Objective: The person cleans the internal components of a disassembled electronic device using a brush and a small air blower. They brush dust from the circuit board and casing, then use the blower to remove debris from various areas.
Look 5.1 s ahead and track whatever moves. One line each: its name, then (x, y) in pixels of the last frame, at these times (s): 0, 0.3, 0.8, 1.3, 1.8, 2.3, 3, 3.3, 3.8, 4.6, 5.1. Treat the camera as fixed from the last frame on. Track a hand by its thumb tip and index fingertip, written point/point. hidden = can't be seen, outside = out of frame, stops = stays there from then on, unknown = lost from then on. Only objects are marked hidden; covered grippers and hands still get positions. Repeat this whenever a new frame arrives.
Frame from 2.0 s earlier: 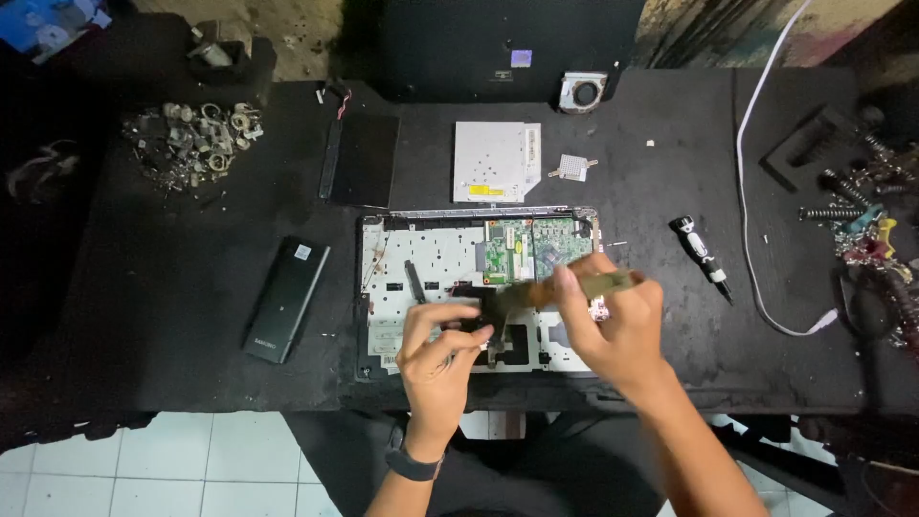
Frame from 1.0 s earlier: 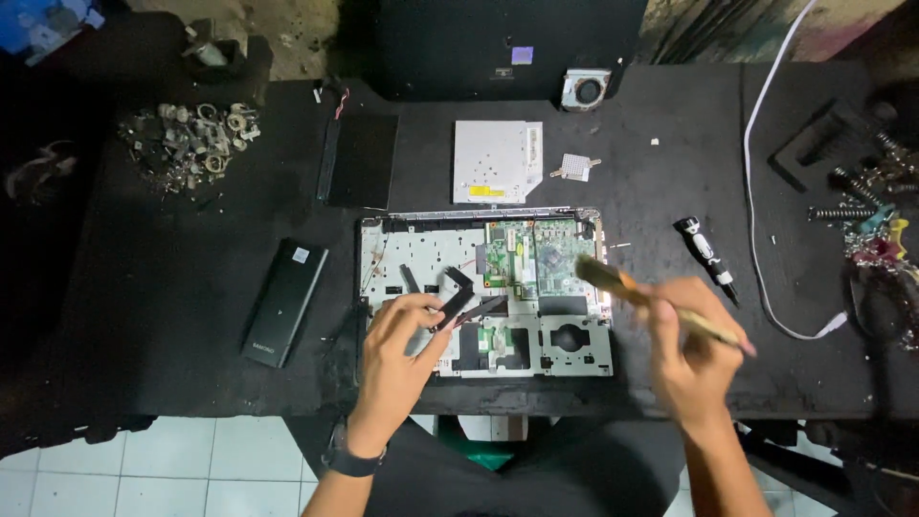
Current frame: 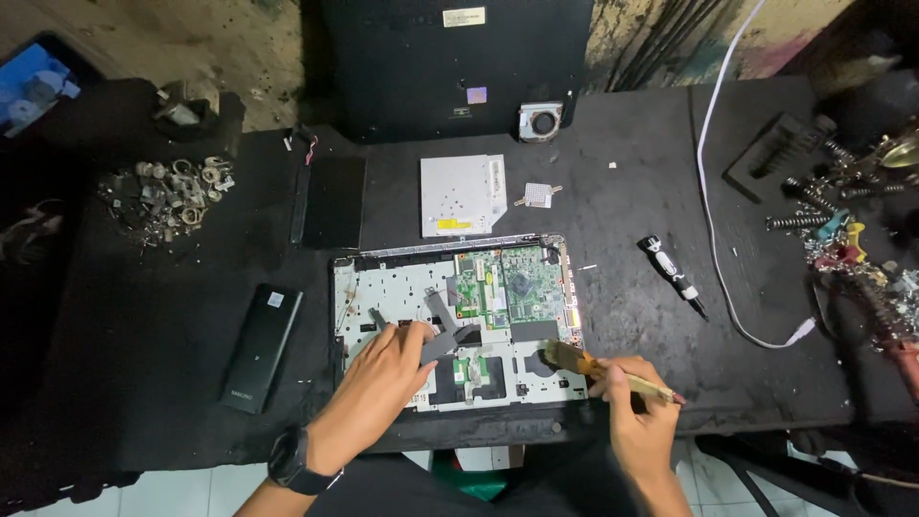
wooden-handled paintbrush: (603, 372) (597, 371) (600, 376) (599, 378) (573, 337) (477, 310) (448, 298) (470, 271) (523, 317) (575, 306) (532, 307)
black angular laptop part: (444, 330) (445, 318) (567, 191) (600, 193) stops
thin black cable strip: (379, 320) (389, 305) (505, 171) (547, 159) (543, 169) stops
left hand: (429, 370)/(426, 346) (428, 358)/(425, 349) (543, 231)/(543, 224) (575, 219)/(585, 196) (472, 370)/(463, 306) (467, 379)/(447, 322) stops
right hand: (614, 368)/(600, 366) (610, 368)/(594, 367) (613, 371)/(594, 372) (607, 375)/(592, 369) (589, 337)/(578, 362) (474, 308)/(480, 321) (440, 304)/(449, 301) (473, 271)/(487, 278) (513, 321)/(531, 333) (565, 307)/(583, 329) (525, 310)/(530, 331)

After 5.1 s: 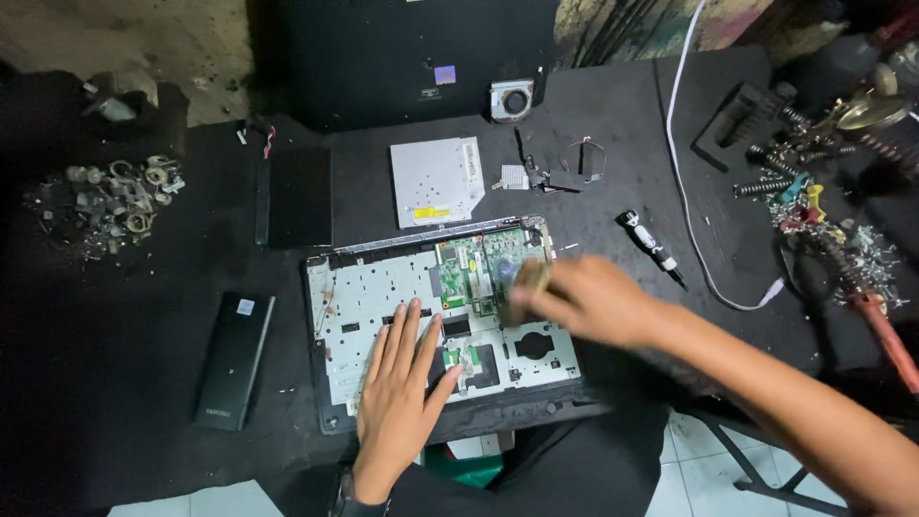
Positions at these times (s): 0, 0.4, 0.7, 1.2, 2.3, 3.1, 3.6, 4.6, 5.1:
wooden-handled paintbrush: (524, 290) (461, 298) (464, 232) (496, 254) (503, 250) (482, 236) (481, 233) (481, 250) (525, 267)
right hand: (517, 294)/(523, 314) (458, 288)/(462, 302) (482, 225)/(456, 237) (482, 266)/(441, 250) (494, 267)/(443, 254) (485, 222)/(476, 245) (481, 219)/(475, 245) (482, 241)/(481, 269) (518, 250)/(525, 271)

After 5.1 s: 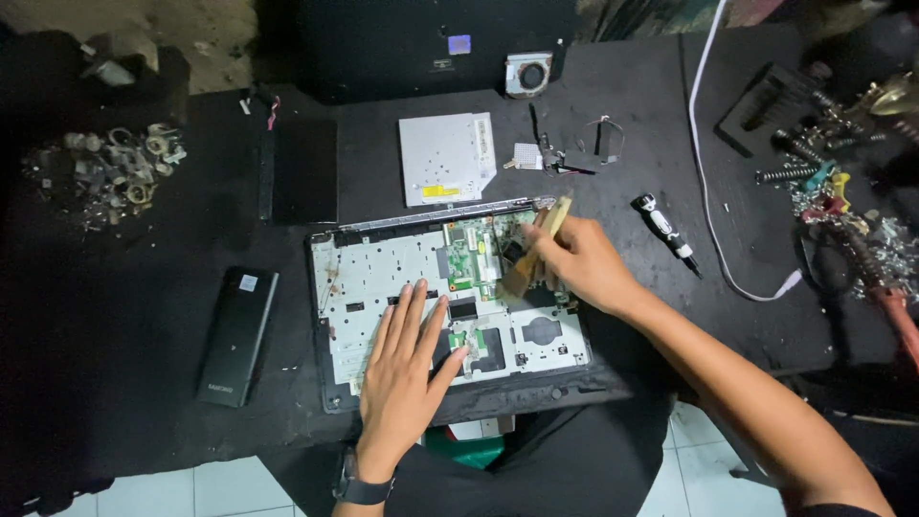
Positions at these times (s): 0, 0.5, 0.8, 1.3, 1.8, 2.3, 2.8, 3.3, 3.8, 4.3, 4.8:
wooden-handled paintbrush: (536, 251) (585, 219) (602, 253) (623, 245) (618, 194) (612, 183) (586, 213) (536, 252) (496, 251) (438, 216) (422, 200)
right hand: (528, 234)/(535, 255) (581, 208)/(582, 236) (593, 239)/(596, 265) (621, 230)/(623, 258) (616, 179)/(618, 205) (614, 164)/(616, 189) (581, 208)/(583, 225) (524, 238)/(534, 262) (485, 247)/(495, 263) (421, 228)/(436, 212) (413, 214)/(431, 217)

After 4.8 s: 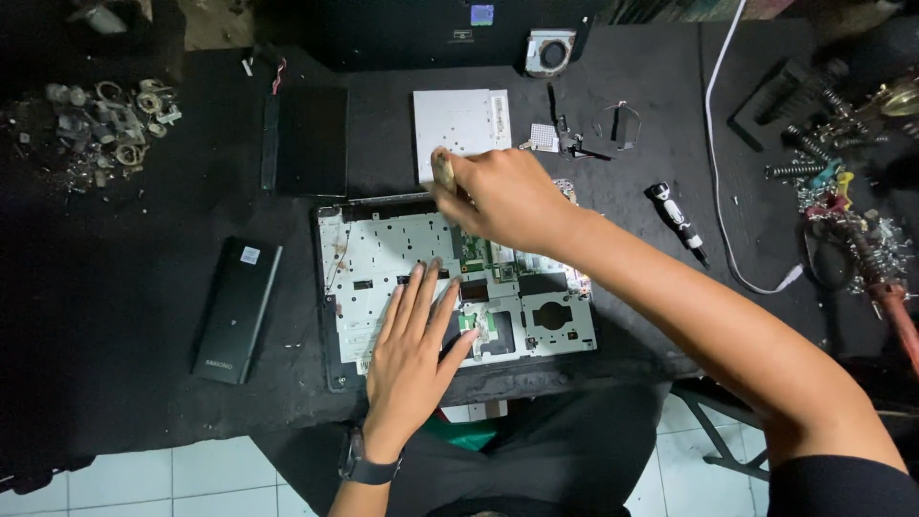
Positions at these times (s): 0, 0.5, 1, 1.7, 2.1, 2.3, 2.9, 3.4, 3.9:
wooden-handled paintbrush: (444, 175) (495, 212) (553, 249) (601, 270) (632, 210) (634, 212) (637, 269) (562, 239) (508, 236)
right hand: (433, 189)/(451, 194) (474, 217)/(497, 241) (542, 248)/(558, 281) (588, 261)/(613, 290) (631, 204)/(636, 220) (639, 202)/(639, 219) (636, 250)/(639, 284) (550, 232)/(559, 253) (507, 233)/(503, 229)

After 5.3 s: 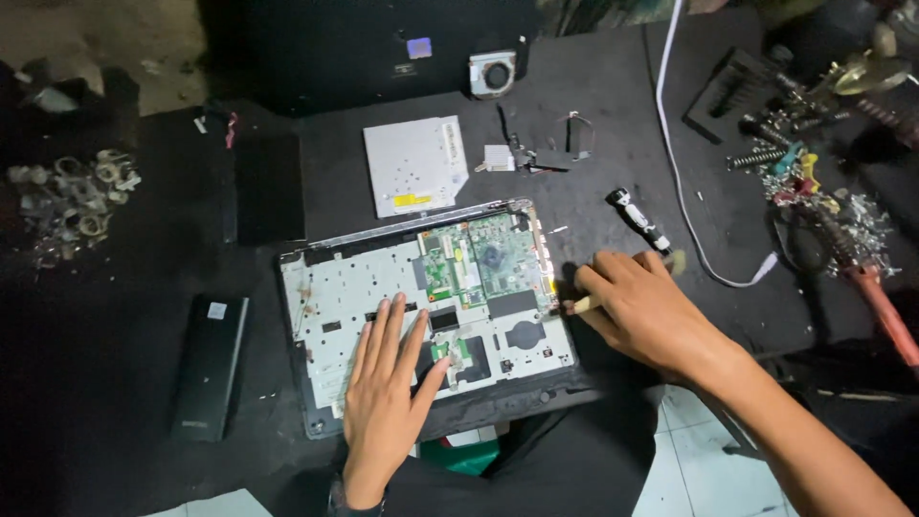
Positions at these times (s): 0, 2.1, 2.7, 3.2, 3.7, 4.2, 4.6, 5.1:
black and white screwdriver: (639, 223) (639, 223) (639, 223) (640, 216) (546, 234) (487, 269) (490, 266) (474, 299)
left hand: (448, 364)/(426, 307) (310, 365)/(315, 378) (400, 498)/outside (470, 326)/(452, 256) (472, 320)/(453, 255) (461, 312)/(448, 258) stops
right hand: (589, 312)/(586, 290) (682, 292)/(677, 279) (661, 269)/(686, 228) (648, 236)/(656, 213) (550, 243)/(581, 182) (487, 287)/(512, 242) (493, 287)/(517, 247) (468, 314)/(486, 287)

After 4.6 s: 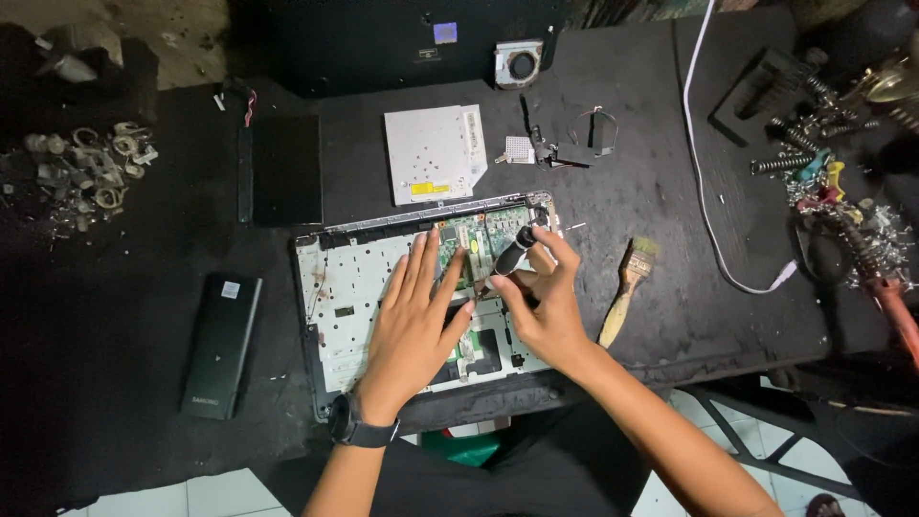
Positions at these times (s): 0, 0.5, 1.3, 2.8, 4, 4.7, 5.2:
black and white screwdriver: (507, 258) (489, 291) (493, 299) (491, 309) (534, 249) (547, 245) (545, 241)
left hand: (475, 303)/(464, 250) (473, 307)/(463, 245) (474, 312)/(462, 248) (473, 312)/(462, 250) (484, 311)/(473, 283) (463, 269)/(451, 267) (402, 146)/(385, 146)
right hand: (508, 280)/(535, 240) (481, 306)/(502, 280) (481, 305)/(504, 279) (476, 316)/(495, 300) (511, 269)/(572, 208) (517, 266)/(582, 204) (515, 266)/(569, 205)

